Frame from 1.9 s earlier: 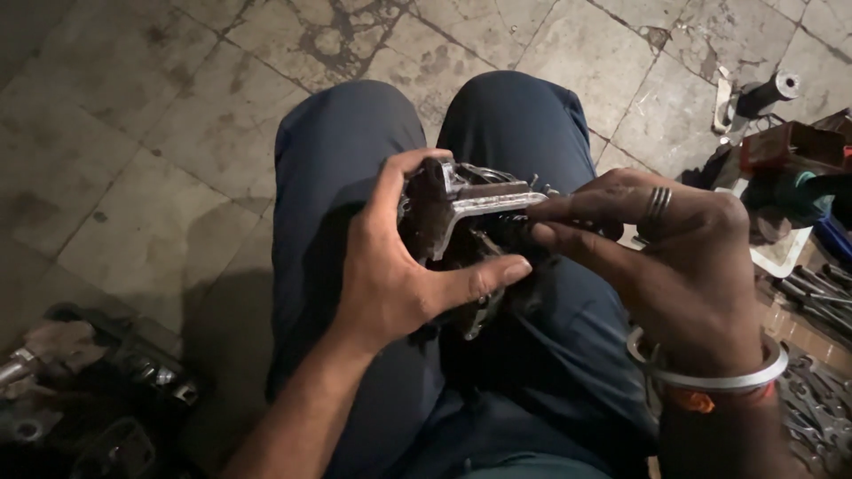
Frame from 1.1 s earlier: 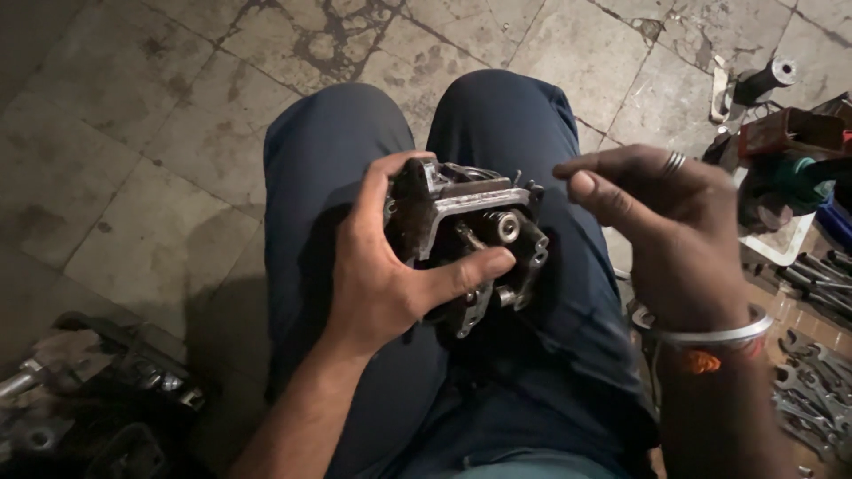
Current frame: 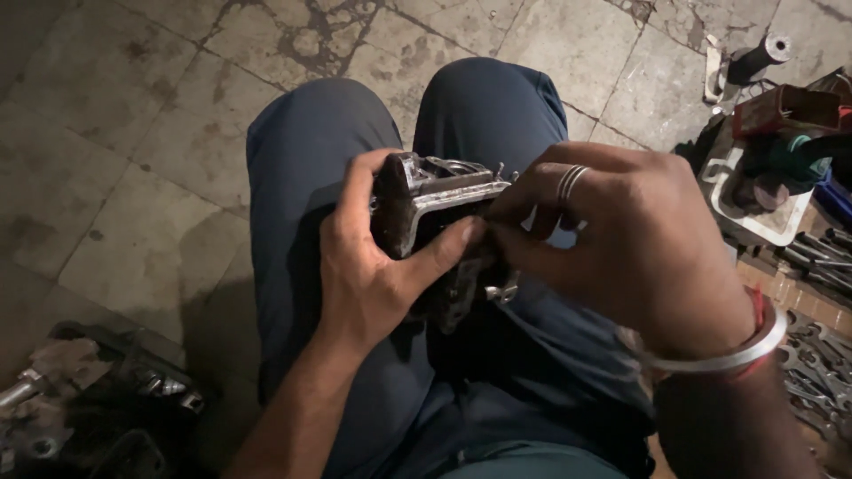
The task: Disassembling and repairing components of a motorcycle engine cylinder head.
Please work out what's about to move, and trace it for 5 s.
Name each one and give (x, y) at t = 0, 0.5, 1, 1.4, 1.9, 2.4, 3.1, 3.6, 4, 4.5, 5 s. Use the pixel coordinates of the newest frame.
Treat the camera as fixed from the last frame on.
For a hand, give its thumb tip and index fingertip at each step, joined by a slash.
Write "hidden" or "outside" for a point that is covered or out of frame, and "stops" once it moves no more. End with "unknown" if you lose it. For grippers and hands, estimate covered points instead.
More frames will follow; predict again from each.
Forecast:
metal engine cylinder head: (443, 234) (446, 234) (452, 238) (456, 235) (450, 239) (452, 239) (460, 248) (456, 258) (461, 272) (500, 333) (471, 341)
valve spring with round retainer: (489, 220) (487, 218) (493, 223) (486, 221) (483, 223) (483, 228) (485, 241) (485, 250) (485, 267) (528, 342) (480, 337)
left hand: (473, 225)/(426, 169) (465, 207)/(431, 164) (478, 224)/(437, 175) (461, 204)/(428, 171) (453, 205)/(427, 171) (457, 210)/(430, 172) (448, 224)/(426, 183) (454, 240)/(429, 200) (460, 255)/(426, 220) (518, 341)/(472, 299) (468, 334)/(436, 306)
right hand: (509, 222)/(508, 205) (538, 204)/(537, 185) (513, 236)/(503, 141) (505, 221)/(473, 149) (506, 222)/(470, 154) (495, 230)/(468, 154) (518, 234)/(473, 159) (492, 262)/(461, 172) (488, 272)/(460, 193) (535, 349)/(495, 274) (496, 146)/(491, 142)

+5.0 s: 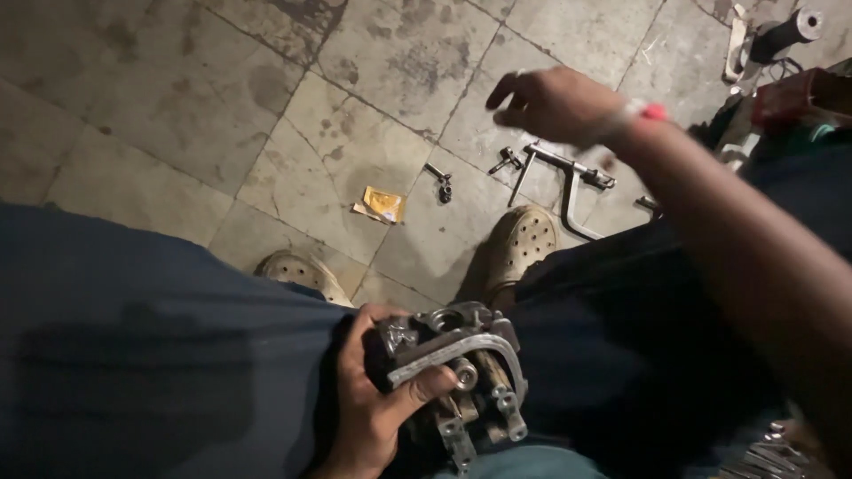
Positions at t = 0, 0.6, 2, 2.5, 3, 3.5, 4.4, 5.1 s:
metal engine cylinder head: (453, 379) (443, 360) (476, 420) (485, 451) (478, 438) (488, 392) (481, 333) (468, 329)
valve spring with round retainer: (463, 375) (450, 350) (492, 384) (503, 407) (500, 381) (525, 334) (526, 283) (509, 273)
C-clamp valve spring compressor: (570, 180) (561, 166) (724, 59) (621, 436) (630, 432) (779, 430) hidden outside
left hand: (450, 378)/(416, 329) (431, 343)/(399, 310) (452, 370)/(432, 345) (439, 389)/(429, 362) (431, 367)/(438, 340) (452, 310)/(455, 280) (491, 247)/(427, 225) (464, 233)/(445, 241)
right hand: (498, 116)/(492, 107) (559, 161)/(564, 137) outside outside/(826, 223) outside outside outside outside/(803, 136)

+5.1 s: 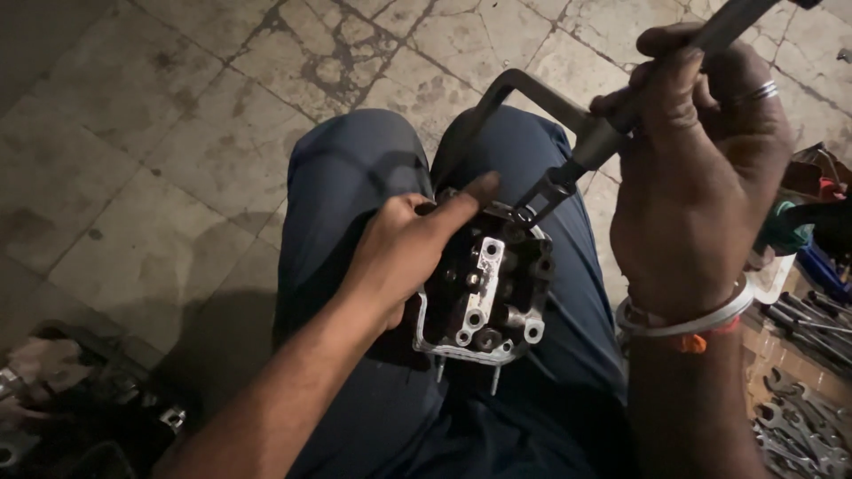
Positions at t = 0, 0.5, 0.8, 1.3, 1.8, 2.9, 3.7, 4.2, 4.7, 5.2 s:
C-clamp valve spring compressor: (596, 138) (613, 137) (606, 138) (602, 140) (577, 131) (581, 170) (571, 176) (581, 184) (583, 179) (586, 178)
right hand: (678, 83)/(651, 83) (721, 55)/(695, 5) (674, 70)/(669, 50) (659, 81)/(660, 51) (652, 54)/(656, 8) (659, 113)/(698, 65) (646, 118)/(639, 97) (653, 131)/(657, 104) (675, 131)/(669, 112) (643, 137)/(660, 120)

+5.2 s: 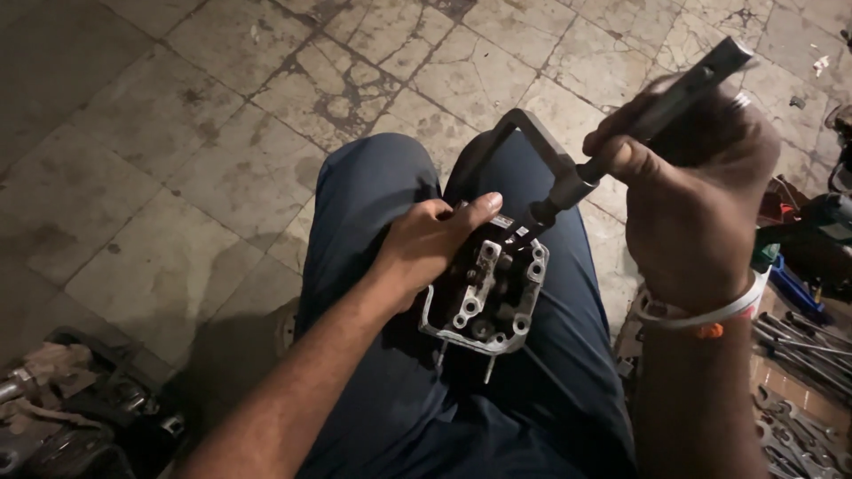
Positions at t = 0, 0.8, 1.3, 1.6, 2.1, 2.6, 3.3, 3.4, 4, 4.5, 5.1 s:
C-clamp valve spring compressor: (571, 184) (574, 184) (574, 183) (577, 183) (577, 185) (578, 184) (571, 185) (572, 184) (570, 187) (580, 189) (550, 207)
left hand: (494, 202)/(467, 237) (498, 204)/(464, 235) (499, 209)/(463, 232) (493, 207)/(484, 248) (492, 211)/(466, 233) (494, 210)/(438, 214) (491, 204)/(467, 236) (493, 201)/(471, 237) (493, 207)/(451, 225) (502, 211)/(448, 242) (499, 335)/(469, 229)
right hand: (613, 149)/(625, 136) (633, 150)/(632, 111) (626, 141)/(632, 102) (614, 154)/(631, 119) (630, 141)/(633, 125) (656, 138)/(648, 106) (654, 129)/(616, 97) (649, 130)/(624, 81) (625, 147)/(613, 98) (638, 157)/(646, 126) (590, 178)/(604, 142)

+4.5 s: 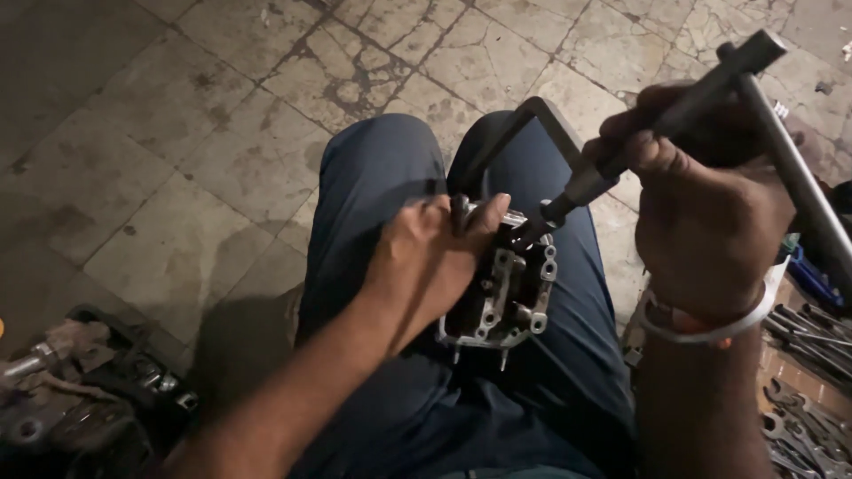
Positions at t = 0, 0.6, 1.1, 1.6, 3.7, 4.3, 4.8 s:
metal engine cylinder head: (495, 279) (489, 292) stops
C-clamp valve spring compressor: (587, 180) (554, 200) (552, 197) (541, 192) (565, 191) (536, 193) (543, 195)
left hand: (507, 203)/(452, 235) (503, 330)/(472, 222) (478, 363)/(498, 238) (483, 357)/(497, 234) (484, 351)/(503, 232) (481, 355)/(496, 237) (480, 357)/(498, 242)
right hand: (649, 146)/(657, 112) (596, 169)/(612, 131) (596, 147)/(602, 123) (611, 143)/(600, 135) (677, 177)/(633, 113) (754, 94)/(767, 89) unknown

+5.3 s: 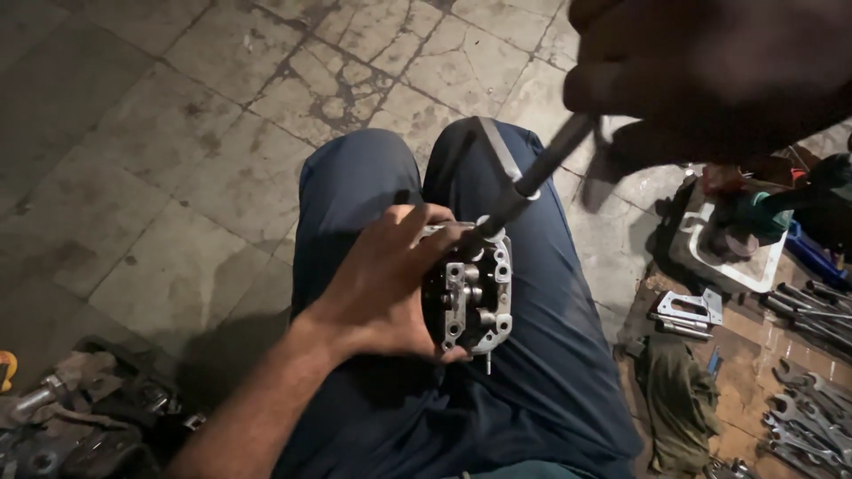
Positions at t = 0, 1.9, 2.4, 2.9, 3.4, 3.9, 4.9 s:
C-clamp valve spring compressor: (526, 186) hidden hidden (504, 171) (507, 177) (512, 183) (506, 173)
left hand: (461, 348)/(468, 224) (460, 350)/(462, 224) (450, 363)/(466, 223) (464, 353)/(455, 214) (461, 352)/(457, 217) (467, 352)/(462, 218) (469, 345)/(461, 216)

